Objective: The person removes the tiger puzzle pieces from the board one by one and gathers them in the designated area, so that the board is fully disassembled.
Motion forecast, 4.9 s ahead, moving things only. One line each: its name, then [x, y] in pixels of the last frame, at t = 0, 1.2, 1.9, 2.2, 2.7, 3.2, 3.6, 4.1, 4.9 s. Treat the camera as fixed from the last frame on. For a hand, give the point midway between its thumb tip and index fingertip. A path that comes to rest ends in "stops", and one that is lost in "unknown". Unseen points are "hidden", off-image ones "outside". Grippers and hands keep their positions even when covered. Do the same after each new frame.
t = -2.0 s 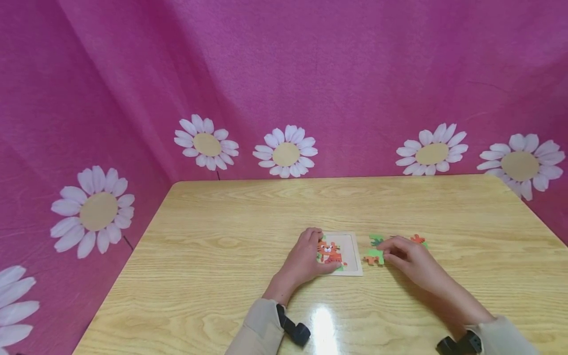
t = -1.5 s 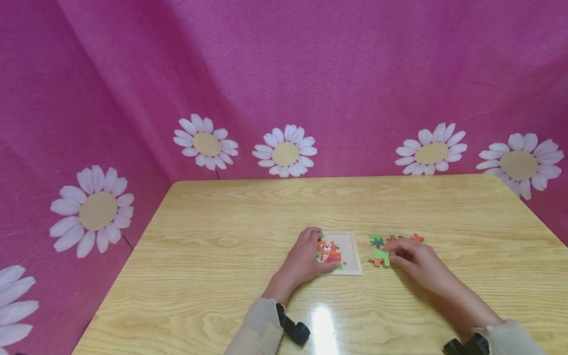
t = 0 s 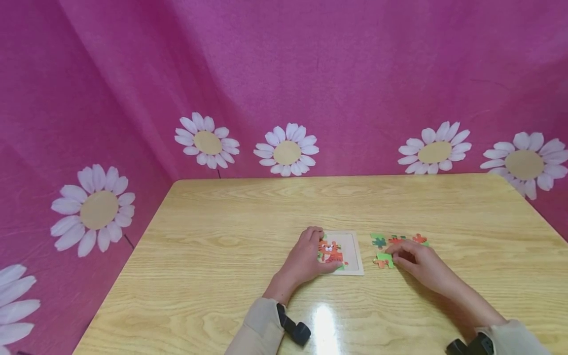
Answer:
orange tiger face center puzzle piece: [335, 248] [335, 248] [335, 248] [335, 249] [335, 249] [336, 248] [337, 249] [338, 247] [348, 251]
right hand: [388, 252] [357, 247] [336, 243] [337, 244] [336, 243] [338, 242] [338, 241] [340, 240] [351, 241]

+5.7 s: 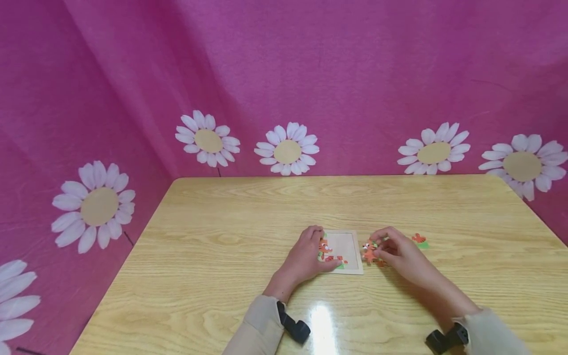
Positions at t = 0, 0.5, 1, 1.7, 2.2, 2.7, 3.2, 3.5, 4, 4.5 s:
orange tiger face center puzzle piece: [369, 252] [383, 255] [392, 256] [406, 259] stops
right hand: [372, 243] [384, 245] [393, 245] [407, 248] [408, 249] [407, 249] [406, 250] [405, 249] [388, 251] [366, 252]

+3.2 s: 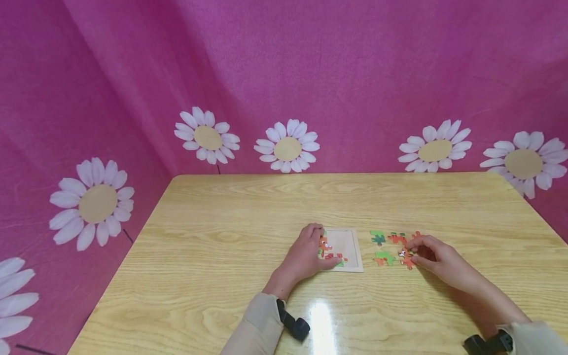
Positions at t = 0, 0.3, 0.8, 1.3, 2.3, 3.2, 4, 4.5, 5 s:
orange and green edge puzzle piece: [339, 258] [339, 258] [339, 258] [339, 258] [339, 258] [333, 260] [335, 259] [346, 259] [359, 258]
right hand: [406, 248] [405, 247] [388, 249] [366, 250] [339, 254] [338, 254] [339, 251] [348, 249] [362, 248]

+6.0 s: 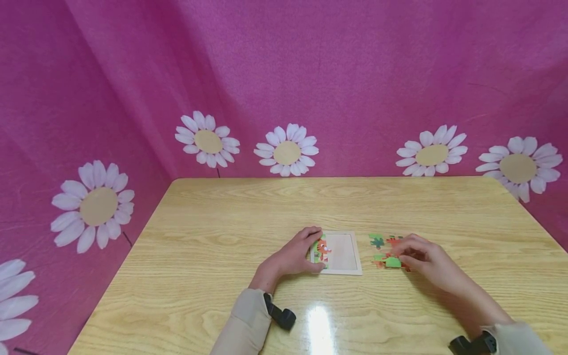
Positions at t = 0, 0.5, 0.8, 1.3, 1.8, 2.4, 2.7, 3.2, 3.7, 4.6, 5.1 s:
orange and green edge puzzle piece: [392, 260] [407, 262] [415, 261] [426, 262] stops
right hand: [393, 251] [407, 252] [415, 252] [425, 251] [428, 252] [427, 250] [425, 252] [421, 249] [387, 248] [334, 238] [325, 236]

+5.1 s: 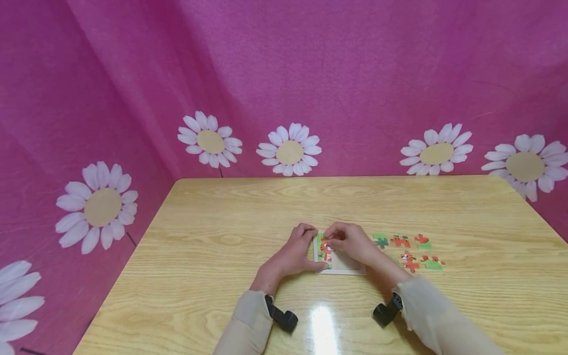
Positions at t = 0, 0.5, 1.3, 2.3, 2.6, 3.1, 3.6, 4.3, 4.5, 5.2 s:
green corner puzzle piece with orange tab: [321, 239] [323, 239] [323, 238] [323, 237] [323, 237] [325, 239] [333, 243] [349, 250] [353, 253] [374, 266]
right hand: [328, 236] [327, 234] [326, 234] [327, 233] [327, 232] [329, 234] [336, 237] [351, 244] [356, 247] [375, 260]

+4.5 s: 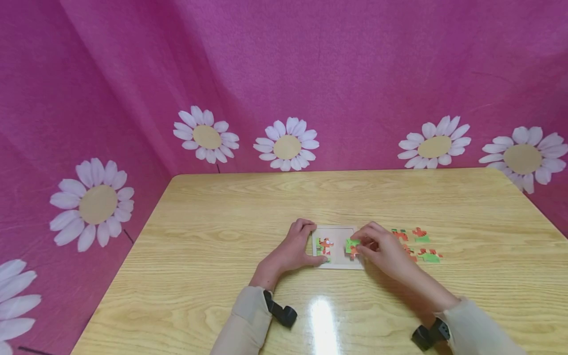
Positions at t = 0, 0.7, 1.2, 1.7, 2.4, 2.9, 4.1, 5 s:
green corner puzzle piece with orange tab: [351, 248] [372, 261] [383, 270] [387, 273] [389, 272] [389, 274] [391, 283] hidden
right hand: [354, 241] [373, 254] [384, 262] [389, 266] [389, 266] [389, 267] [336, 242] [329, 238]

